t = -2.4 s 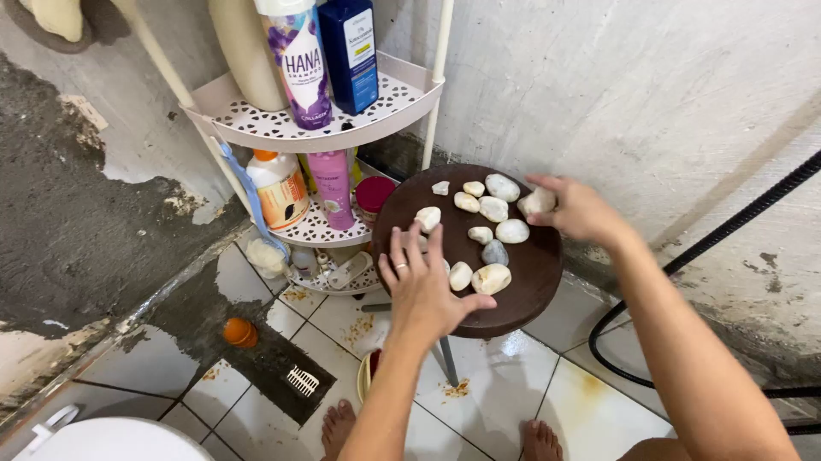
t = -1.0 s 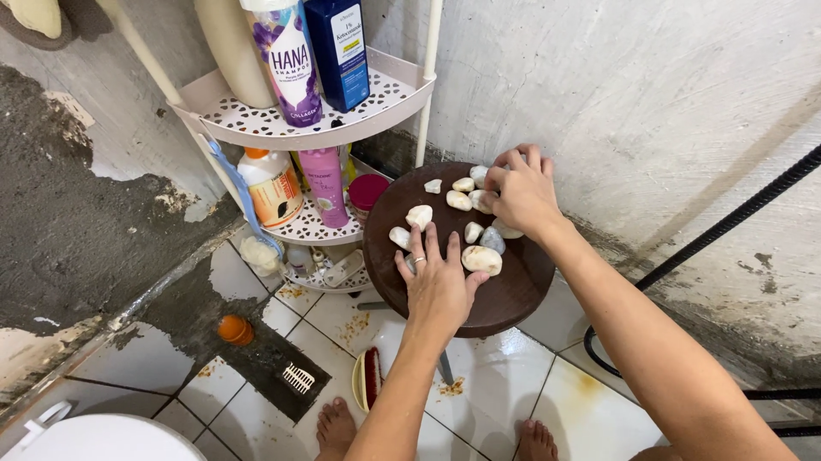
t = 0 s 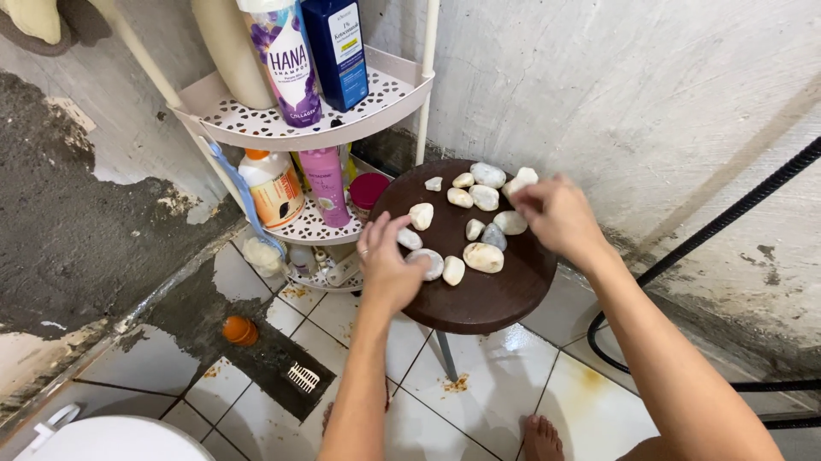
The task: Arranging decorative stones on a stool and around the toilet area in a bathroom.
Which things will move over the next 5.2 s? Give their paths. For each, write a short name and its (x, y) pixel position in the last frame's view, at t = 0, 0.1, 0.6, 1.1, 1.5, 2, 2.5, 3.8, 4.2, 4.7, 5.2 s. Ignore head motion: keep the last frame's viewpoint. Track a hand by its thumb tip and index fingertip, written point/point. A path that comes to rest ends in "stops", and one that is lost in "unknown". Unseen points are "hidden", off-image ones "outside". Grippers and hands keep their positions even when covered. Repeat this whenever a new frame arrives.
round white stone: (511, 223) (511, 223) (487, 219) (477, 217) (485, 217) (475, 196) (479, 198) (461, 192) (465, 184) stops
white and grey oval stone: (488, 174) (488, 174) (488, 174) (488, 174) (488, 174) (488, 174) (483, 173) (476, 179) (486, 178) (476, 193) hidden
left hand: (423, 262)/(406, 220) (413, 256)/(401, 222) (425, 264)/(414, 230) (441, 268)/(426, 241) (437, 264)/(423, 238) (440, 262)/(425, 237) (441, 262)/(425, 237) (440, 262)/(425, 235) (440, 260)/(425, 234) (344, 265)/(332, 258) outside
right hand: (521, 208)/(515, 199) (520, 221)/(520, 213) (496, 227)/(500, 212) (480, 226)/(491, 217) (485, 225)/(492, 197) (478, 208)/(479, 194) (484, 169)/(481, 154) (464, 213)/(465, 177) (503, 208)/(478, 160) (409, 302)/(408, 290) (323, 416)/(314, 396)

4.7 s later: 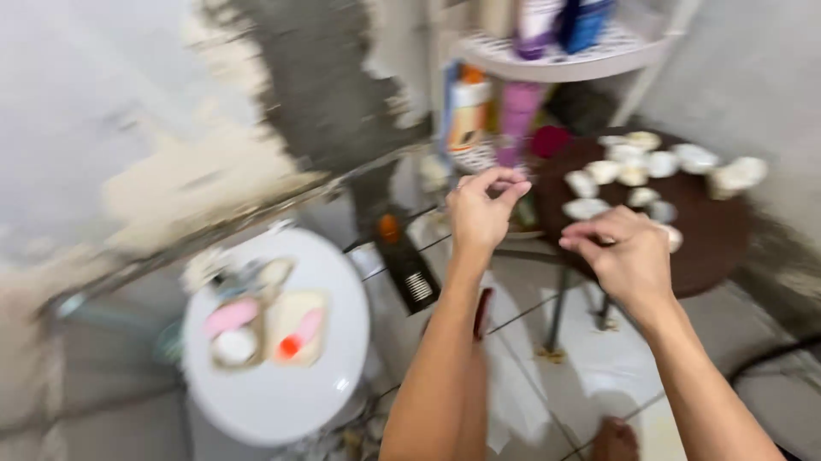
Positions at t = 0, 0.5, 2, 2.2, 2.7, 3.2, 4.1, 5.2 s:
small glass vase with white flowers: (212, 273) (208, 288) (744, 162) (732, 161) (724, 158) (704, 172) stops
large rough white stone: (740, 175) hidden (758, 176) (760, 177) (753, 178) (746, 179) stops
flat pale grey stone: (585, 209) (585, 209) (585, 209) (585, 209) (585, 209) (585, 209) (593, 213) (712, 219)
left hand: (524, 187)/(515, 178) (231, 293)/(196, 306) (733, 190)/(686, 173) (725, 192)/(682, 167) (731, 197)/(673, 161) (610, 244)/(593, 210) (581, 231)/(576, 199) (601, 219)/(604, 197)
right hand: (568, 242)/(571, 231) (459, 299)/(456, 282) (732, 204)/(774, 172) (729, 195)/(771, 168) (731, 193)/(752, 169) (739, 214)/(785, 168) (593, 229)/(604, 203) (698, 235)/(734, 221)

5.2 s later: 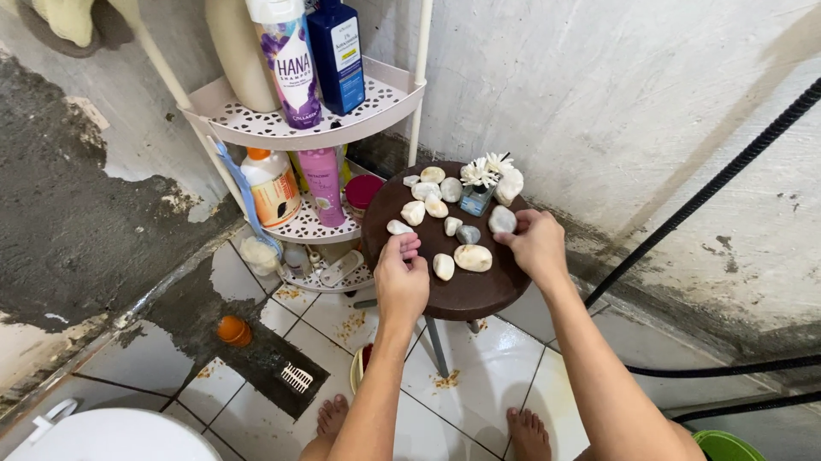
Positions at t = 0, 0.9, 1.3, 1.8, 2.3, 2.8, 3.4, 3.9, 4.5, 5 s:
large cream oval stone: (472, 257) (472, 257) (472, 257) (472, 257) (472, 257) (472, 257) (468, 257) (461, 120) (461, 174) (457, 176)
left hand: (418, 258)/(413, 237) (418, 257)/(414, 236) (414, 255)/(413, 237) (415, 253)/(414, 235) (414, 252)/(414, 236) (397, 251)/(388, 234) (400, 253)/(392, 238) (405, 253)/(399, 237) stops
right hand: (497, 238)/(516, 216) (523, 152)/(520, 154) (509, 114)/(489, 153) (494, 109)/(473, 153) (488, 109)/(469, 155) (437, 185)/(431, 176) (476, 277)/(454, 244) (469, 129)/(451, 110) (467, 175)/(447, 174) (455, 177)/(442, 175)

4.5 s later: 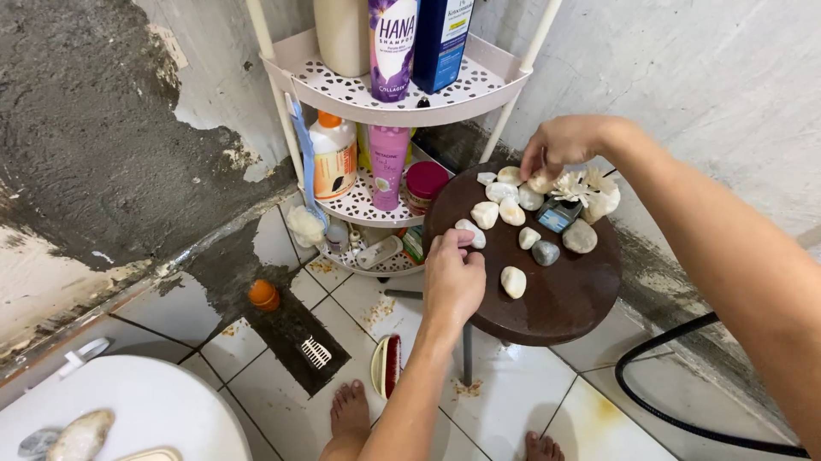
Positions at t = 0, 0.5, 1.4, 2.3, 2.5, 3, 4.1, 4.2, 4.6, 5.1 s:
large cream oval stone: (541, 181) (539, 182) (538, 168) (541, 180) (541, 183) (542, 181) (536, 182) (538, 183) (526, 192) (524, 196)
right hand: (551, 183)/(526, 178) (539, 184)/(523, 178) (540, 171)/(535, 158) (536, 183)/(531, 172) (543, 185)/(534, 174) (543, 189)/(532, 173) (539, 192)/(524, 174) (535, 190)/(526, 169) (534, 214)/(527, 165) (529, 207)/(532, 180)

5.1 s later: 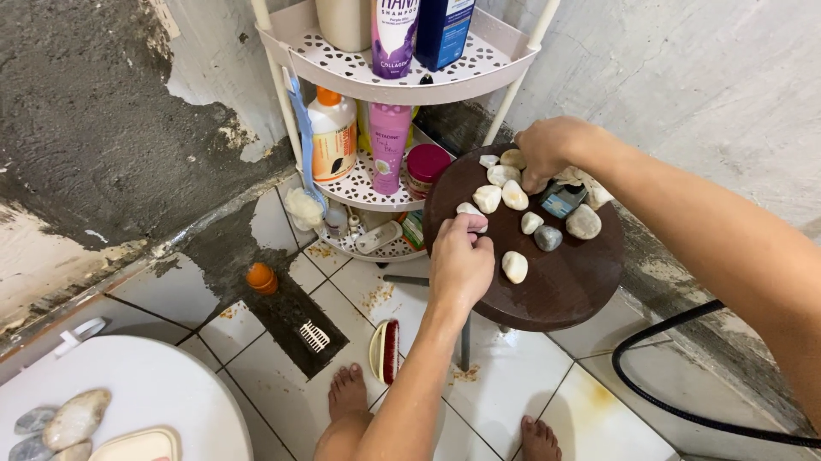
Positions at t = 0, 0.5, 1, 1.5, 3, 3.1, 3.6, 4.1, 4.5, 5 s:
large cream oval stone: (531, 179) (532, 179) (529, 178) (529, 175) hidden hidden (551, 164) stops
angular cream stone: (486, 199) (486, 199) (486, 199) (486, 199) (486, 199) (486, 199) (485, 209) (500, 234) hidden hidden
left hand: (481, 236)/(481, 222) (482, 238)/(482, 223) (481, 238)/(481, 223) (484, 236)/(482, 221) (477, 235)/(474, 218) (474, 234)/(472, 218) (472, 247)/(464, 202) (474, 254)/(479, 221) stops
right hand: (536, 190)/(540, 163) (542, 197)/(531, 150) (537, 198)/(547, 171) (536, 187)/(555, 174) (501, 184)/(499, 167) (504, 188)/(499, 167) (493, 221)/(480, 199) (498, 253)/(498, 220) (548, 190)/(545, 182) (543, 188)/(549, 186)

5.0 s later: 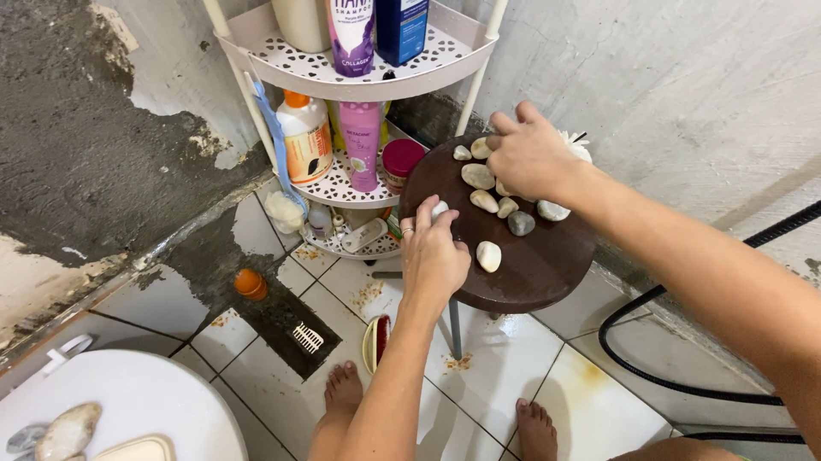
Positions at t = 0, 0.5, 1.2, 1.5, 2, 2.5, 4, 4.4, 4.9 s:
pale grey oblong stone: (439, 210) (439, 210) (440, 210) (440, 210) (461, 193) (480, 177) stops
left hand: (455, 246)/(453, 213) (456, 247)/(453, 212) (456, 247)/(456, 213) (457, 247)/(456, 214) (469, 232)/(456, 197) (468, 178)/(475, 153) (471, 177)/(472, 155) (475, 179)/(484, 154) (476, 184)/(490, 160)
right hand: (512, 176)/(518, 173) (517, 176)/(514, 168) (518, 216)/(499, 187) (522, 200)/(508, 181) (528, 206)/(506, 191) stops

